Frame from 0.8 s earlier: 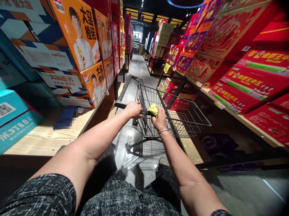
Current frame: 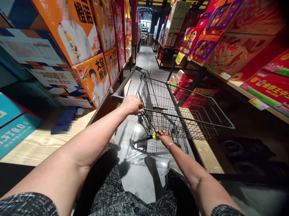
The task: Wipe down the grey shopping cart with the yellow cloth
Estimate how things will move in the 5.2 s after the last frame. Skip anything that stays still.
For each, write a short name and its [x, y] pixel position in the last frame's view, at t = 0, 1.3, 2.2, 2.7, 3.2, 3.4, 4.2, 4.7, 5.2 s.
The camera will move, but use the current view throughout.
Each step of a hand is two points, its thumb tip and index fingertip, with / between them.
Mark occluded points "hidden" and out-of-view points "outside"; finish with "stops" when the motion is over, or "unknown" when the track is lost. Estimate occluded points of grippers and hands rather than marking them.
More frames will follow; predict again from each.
grey wire shopping cart: [166, 111] [168, 109] [164, 112] [154, 117] [156, 117] [155, 114] [159, 113] [162, 112] [163, 113]
yellow cloth: hidden [165, 111] [180, 120] [165, 125] [206, 136] [186, 131] [164, 142] [182, 139] [189, 137]
left hand: [143, 110]/[140, 109] [151, 117]/[154, 107] [150, 113]/[148, 112] [138, 118]/[136, 118] [140, 118]/[144, 116] [156, 129]/[162, 121] [161, 128]/[166, 124] [165, 126]/[170, 123] [166, 126]/[171, 122]

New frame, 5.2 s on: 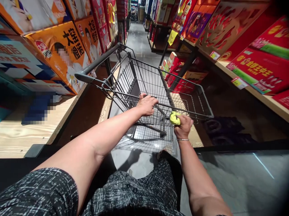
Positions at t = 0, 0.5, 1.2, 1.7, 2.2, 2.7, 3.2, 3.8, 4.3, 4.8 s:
grey wire shopping cart: [149, 96] [147, 94] [143, 92] [139, 92] [140, 95] [140, 94] [140, 87] [140, 85] [142, 85] [145, 88]
yellow cloth: [175, 118] [157, 101] [186, 110] [177, 112] [165, 113] [178, 120] [154, 124] [162, 118] [158, 136] [154, 124]
left hand: [152, 109]/[157, 105] [152, 109]/[153, 106] [143, 102]/[147, 99] [142, 108]/[148, 96] [151, 118]/[158, 107] [153, 115]/[160, 109] [152, 102]/[152, 103] [152, 100]/[152, 101] [151, 98]/[150, 99] [149, 99]/[148, 100]
right hand: [178, 123]/[176, 116] [164, 109]/[162, 98] [190, 116]/[188, 111] [181, 119]/[180, 113] [172, 122]/[168, 110] [181, 127]/[179, 119] [159, 127]/[155, 123] [166, 124]/[162, 117] [161, 140]/[158, 136] [156, 129]/[153, 125]

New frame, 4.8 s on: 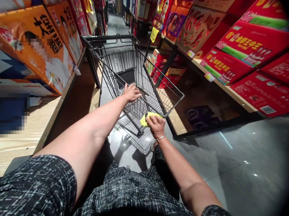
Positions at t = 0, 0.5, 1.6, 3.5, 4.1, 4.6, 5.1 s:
grey wire shopping cart: [136, 84] [136, 86] [137, 87] hidden [127, 87] stops
yellow cloth: [148, 118] [159, 116] [143, 122] [143, 109] [129, 118] [125, 127] [130, 119]
left hand: [142, 95]/[140, 96] [141, 101]/[144, 100] [137, 107]/[135, 107] unknown
right hand: [150, 122]/[147, 119] [162, 122]/[158, 112] [144, 125]/[141, 121] [148, 109]/[142, 105] [133, 118]/[128, 115] [129, 126]/[125, 125] [134, 120]/[130, 118]

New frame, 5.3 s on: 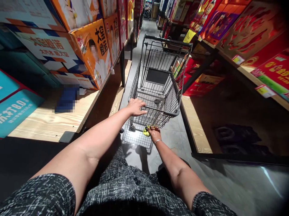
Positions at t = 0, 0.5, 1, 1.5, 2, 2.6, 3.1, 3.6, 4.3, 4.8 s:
grey wire shopping cart: [154, 87] [154, 88] [152, 88] [154, 87] [153, 89] [151, 88] [155, 90] [166, 93] [177, 98] [181, 100]
yellow cloth: [147, 131] [164, 111] [155, 113] [147, 130] [150, 112] [165, 100] [166, 105] [162, 116] [146, 133] [164, 113]
left hand: [147, 112]/[146, 107] [141, 109]/[142, 105] [135, 106]/[138, 103] [143, 112]/[149, 107] [141, 111]/[146, 108] [143, 114]/[146, 107] [153, 114]/[155, 113] [151, 111]/[153, 110] [152, 108]/[150, 110] [152, 108]/[157, 105]
right hand: [150, 131]/[147, 130] [167, 115]/[163, 109] [157, 117]/[153, 112] [153, 130]/[149, 127] [157, 115]/[152, 109] [170, 100]/[165, 98] [170, 106]/[167, 105] [163, 118]/[163, 110] [151, 135]/[146, 131] [166, 120]/[165, 110]

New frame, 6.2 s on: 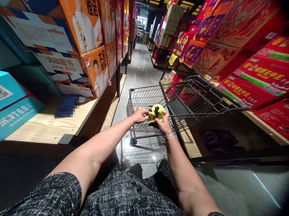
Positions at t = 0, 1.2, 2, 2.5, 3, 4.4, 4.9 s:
grey wire shopping cart: [168, 109] [166, 110] [165, 112] [165, 111] [164, 111] [160, 109] [160, 109]
yellow cloth: [156, 113] [142, 118] [163, 112] [172, 113] [165, 112] [138, 127] [170, 114]
left hand: [150, 118]/[149, 117] [139, 111]/[143, 113] [142, 117]/[144, 115] [137, 113]/[135, 115] [139, 115]/[143, 111] [140, 102]/[142, 107] [142, 112]/[142, 108]
right hand: [154, 117]/[160, 111] [145, 122]/[143, 113] [165, 118]/[161, 111] [173, 118]/[168, 114] [163, 118]/[160, 110] [136, 130]/[134, 128] [167, 121]/[162, 118]

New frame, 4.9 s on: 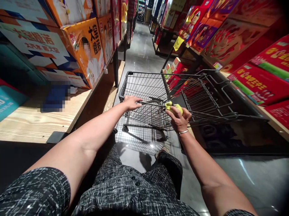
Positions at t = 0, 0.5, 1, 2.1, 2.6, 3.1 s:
yellow cloth: [174, 108] [150, 124] [192, 110] [193, 112] [167, 105] [151, 122]
left hand: [143, 105]/[143, 101] [151, 106]/[150, 105] [148, 107]/[147, 105] [141, 95]/[139, 99] [155, 97]/[158, 102] [156, 102]/[158, 103]
right hand: [170, 115]/[164, 112] [151, 128]/[148, 129] [189, 116]/[185, 113] [198, 119]/[195, 110] [167, 113]/[162, 104] [149, 127]/[146, 125]

